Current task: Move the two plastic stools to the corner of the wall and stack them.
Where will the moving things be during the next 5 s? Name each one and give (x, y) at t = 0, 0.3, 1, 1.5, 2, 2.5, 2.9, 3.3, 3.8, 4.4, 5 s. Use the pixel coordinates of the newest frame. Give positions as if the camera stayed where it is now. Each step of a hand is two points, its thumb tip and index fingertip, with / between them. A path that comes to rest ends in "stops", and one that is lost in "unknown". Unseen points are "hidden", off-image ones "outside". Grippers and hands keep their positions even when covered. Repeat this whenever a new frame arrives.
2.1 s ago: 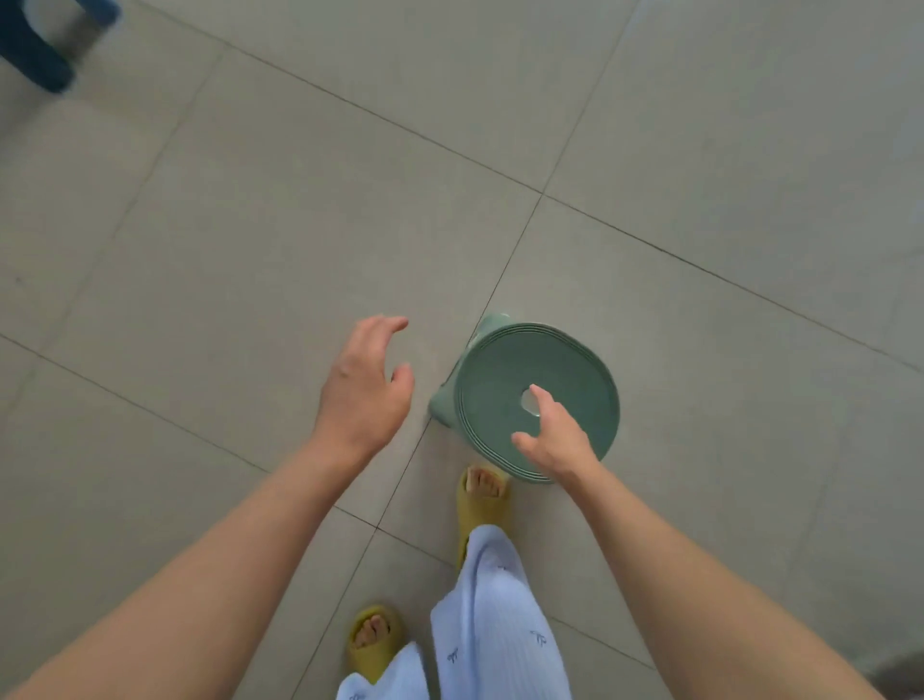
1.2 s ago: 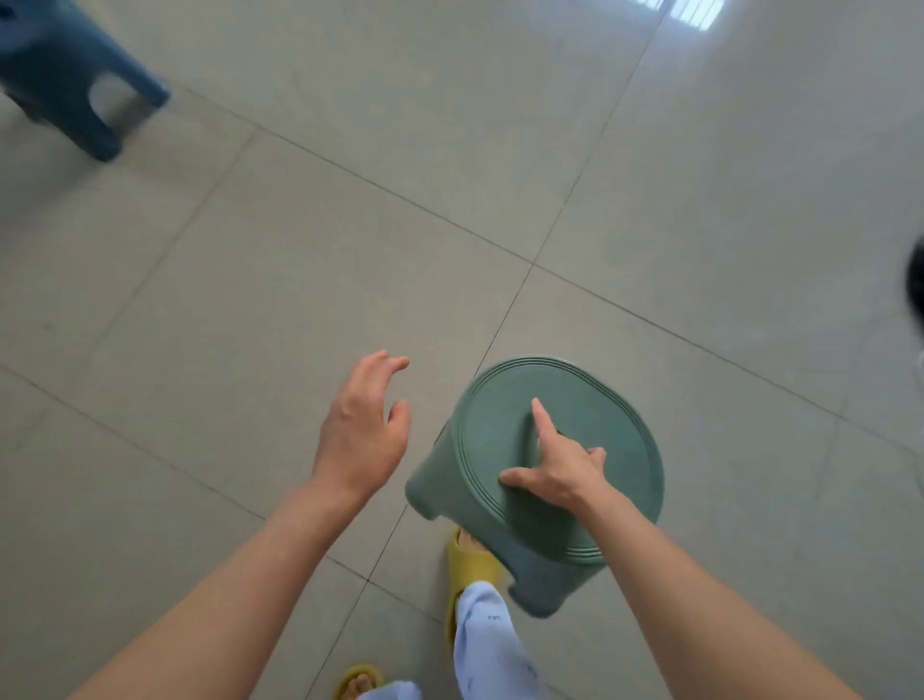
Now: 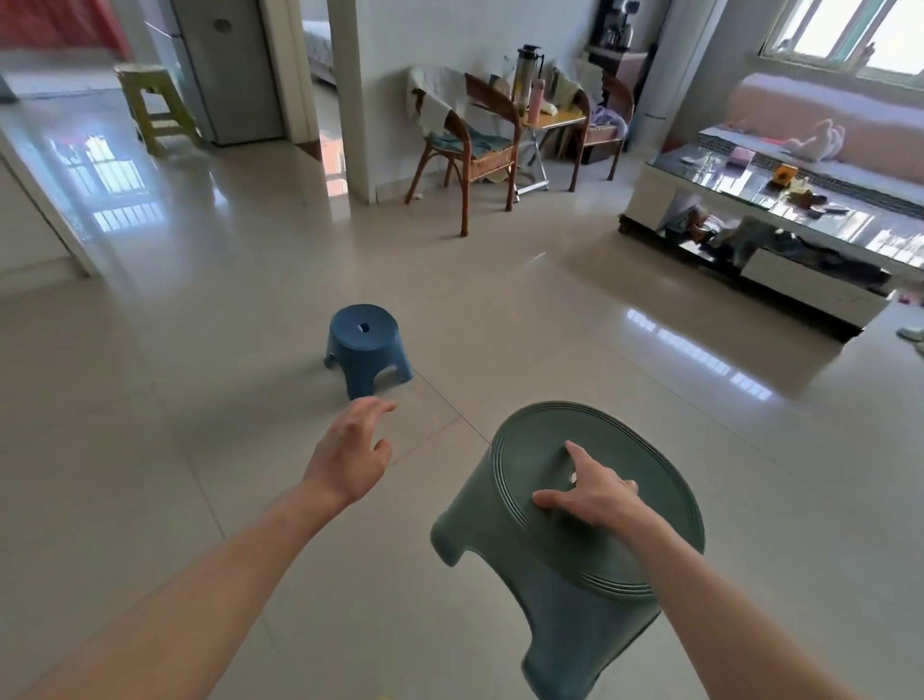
green plastic stool: (572, 534) (496, 457) (451, 321) (453, 290) (430, 287) (430, 340) (430, 352) (440, 343) (475, 306) (530, 326) (625, 447)
blue plastic stool: (367, 346) (367, 346) (367, 346) (367, 346) (367, 346) (367, 346) (361, 344) (359, 335) (400, 283) (491, 275) (586, 327)
left hand: (383, 434)/(390, 397) (316, 379)/(325, 349) (343, 266)/(347, 253) (358, 242)/(365, 234) (357, 264)/(368, 262) (360, 322)/(374, 319) (358, 339)/(381, 325) (362, 333)/(389, 315) (429, 271)/(444, 250) (508, 258)/(532, 236) (623, 330)/(644, 290)
right hand: (531, 485)/(565, 435) (459, 410)/(497, 369) (426, 292)/(449, 274) (431, 270)/(454, 257) (412, 279)/(443, 273) (415, 333)/(446, 333) (416, 344)/(444, 346) (426, 335)/(455, 336) (468, 285)/(503, 292) (543, 291)/(593, 314) (656, 393)/(729, 445)

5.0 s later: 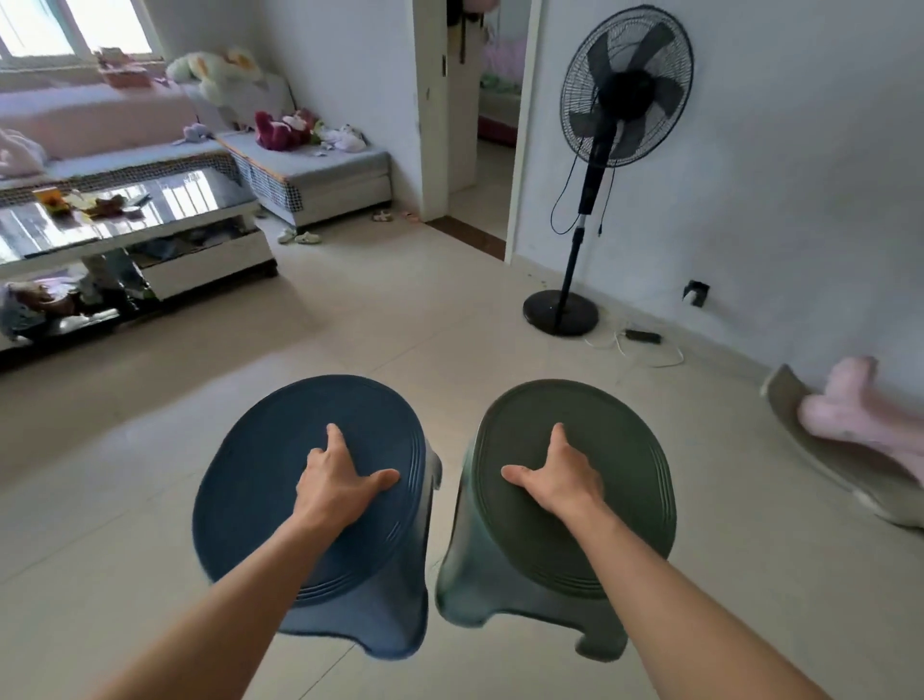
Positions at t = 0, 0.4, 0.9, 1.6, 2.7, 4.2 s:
green plastic stool: (559, 512) (619, 459) (654, 396) (740, 316) (764, 281) (732, 346)
blue plastic stool: (318, 508) (416, 419) (489, 332) (602, 274) (668, 248) (664, 307)
left hand: (396, 466)/(327, 417) (484, 394)/(436, 353) (546, 322)/(520, 287) (653, 266)/(626, 243) (707, 247)/(685, 231) (692, 312)/(675, 296)
right hand: (503, 458)/(562, 414) (575, 409)/(634, 383) (626, 356)/(689, 349) (708, 296)/(756, 287) (740, 271)/(773, 271) (715, 342)/(736, 339)

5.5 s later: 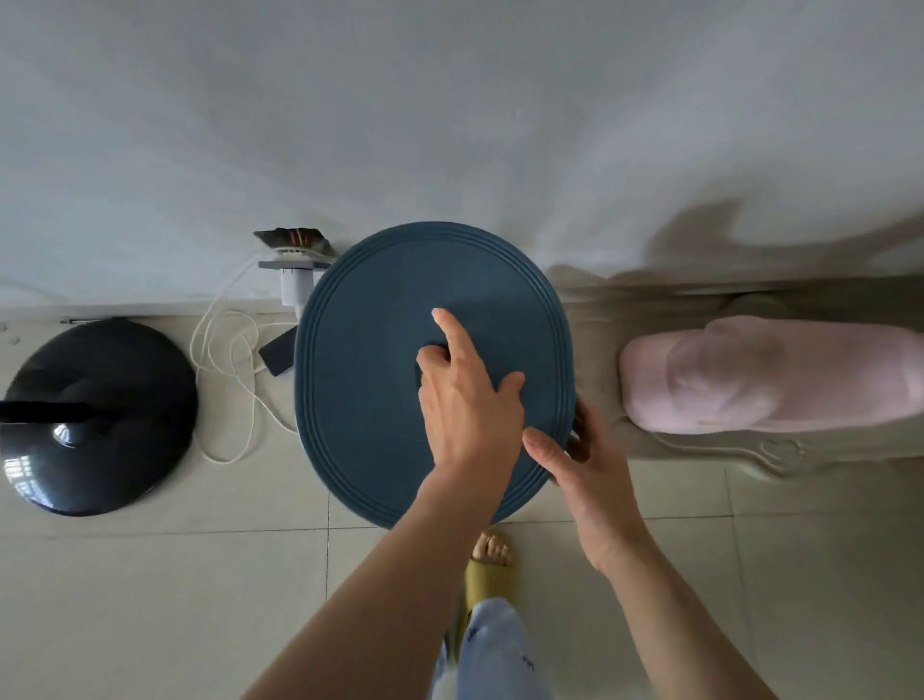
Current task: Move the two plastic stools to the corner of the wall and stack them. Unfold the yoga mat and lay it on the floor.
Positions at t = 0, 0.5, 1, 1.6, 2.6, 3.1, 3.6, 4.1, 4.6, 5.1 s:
blue plastic stool: (433, 372) (459, 368) (462, 375) (468, 374) (499, 337) stops
left hand: (515, 363)/(436, 298) (522, 366)/(466, 316) (510, 401)/(479, 342) (425, 426)/(406, 396) (418, 396)/(409, 346) unknown
right hand: (519, 436)/(542, 387) (548, 436)/(569, 411) (521, 454)/(545, 430) (503, 435)/(533, 407) (556, 415)/(602, 382) unknown

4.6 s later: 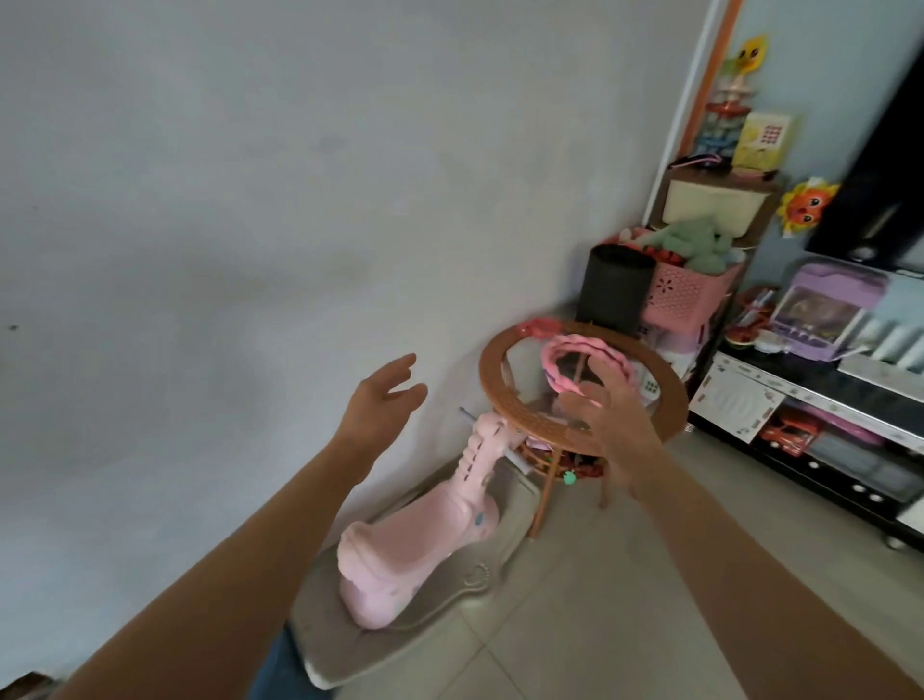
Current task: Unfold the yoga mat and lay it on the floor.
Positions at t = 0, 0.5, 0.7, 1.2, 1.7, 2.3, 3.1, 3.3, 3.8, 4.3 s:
black yoga mat: (614, 293) (614, 293) (614, 293) (614, 293) (614, 293) (614, 293) (614, 293) (617, 296) (644, 290) (687, 317)
left hand: (423, 384)/(415, 352) (557, 356)/(552, 331) (568, 327)/(560, 309) (620, 276)/(628, 263) (687, 266)/(674, 256) (652, 242)/(638, 235) (648, 257)/(631, 254) (652, 257)/(634, 253) (670, 273)/(644, 275) (694, 304)/(666, 297)
right hand: (558, 400)/(576, 359) (649, 372)/(661, 343) (654, 337)/(663, 316) (691, 288)/(697, 268) (739, 264)/(740, 253) (681, 243)/(678, 230) (641, 282)/(613, 264) (640, 282)/(618, 269) (674, 296)/(654, 284) (730, 331)/(708, 313)

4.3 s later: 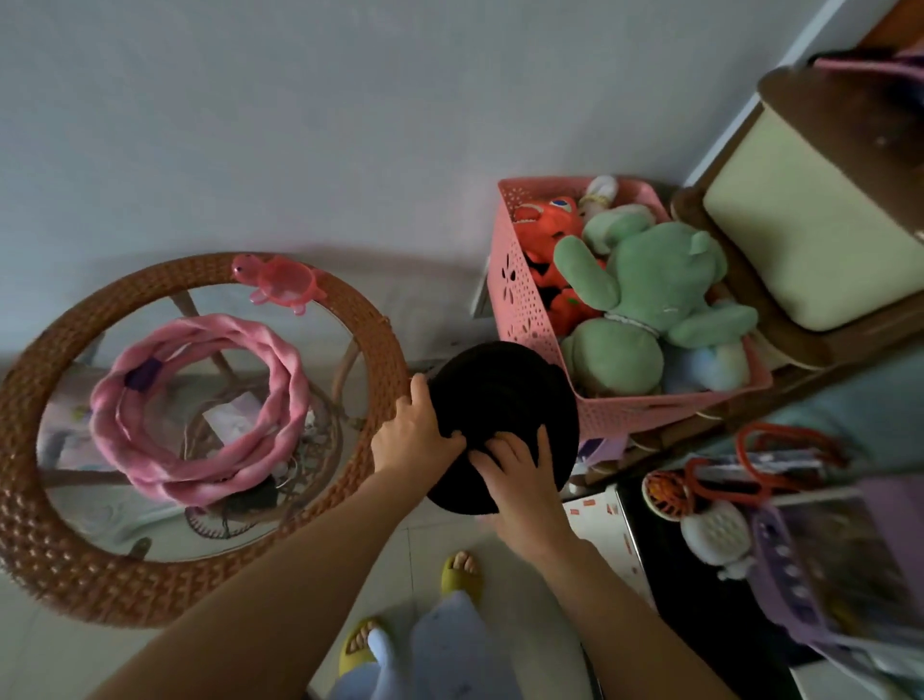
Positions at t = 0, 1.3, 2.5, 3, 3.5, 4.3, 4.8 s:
black yoga mat: (500, 426) (461, 669) outside hidden hidden hidden hidden
left hand: (458, 428)/(421, 374) outside unknown
right hand: (484, 529)/(475, 465) outside/(552, 669) unknown

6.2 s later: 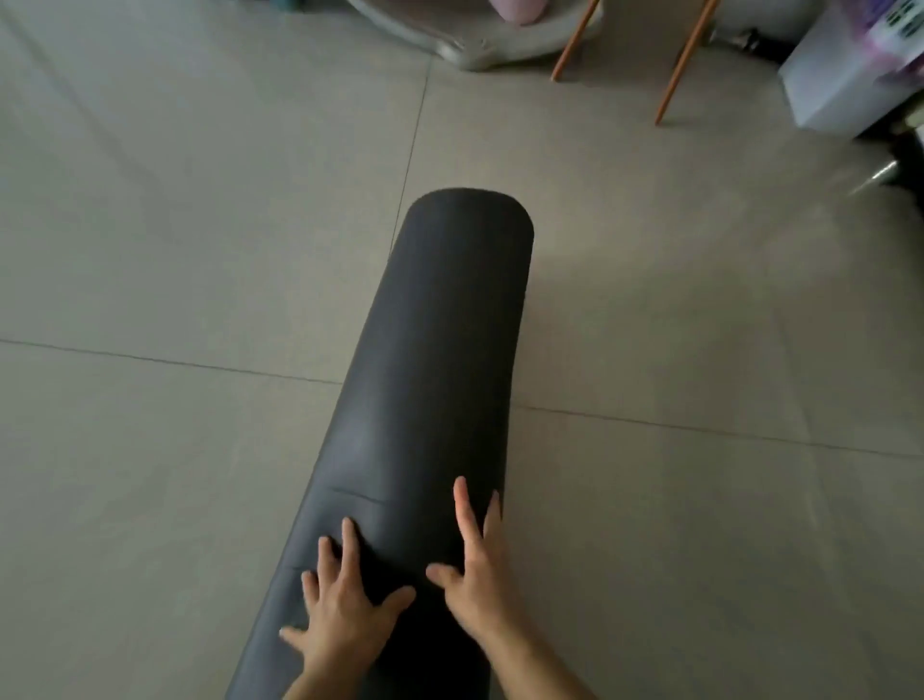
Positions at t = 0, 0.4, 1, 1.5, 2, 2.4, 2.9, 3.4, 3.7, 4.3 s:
black yoga mat: (416, 447) (415, 445) (422, 481) (379, 505) (336, 505) (345, 501) (327, 493) (199, 486) (103, 493) (80, 504)
left hand: (408, 577)/(333, 513) (420, 512)/(359, 464) (487, 544)/(448, 441) (352, 469)/(341, 396) (334, 500)/(335, 468) (314, 654)/(356, 557) (289, 611)/(343, 568) (159, 594)/(221, 547) (48, 608)/(122, 554) (97, 480)/(145, 509)
right hand: (423, 560)/(471, 474) (444, 490)/(468, 424) (479, 450)/(508, 426) (420, 476)/(443, 427) (426, 496)/(457, 444) (455, 606)/(509, 522) (430, 583)/(462, 510) (300, 545)/(330, 491) (179, 567)/(240, 480) (173, 574)/(212, 505)

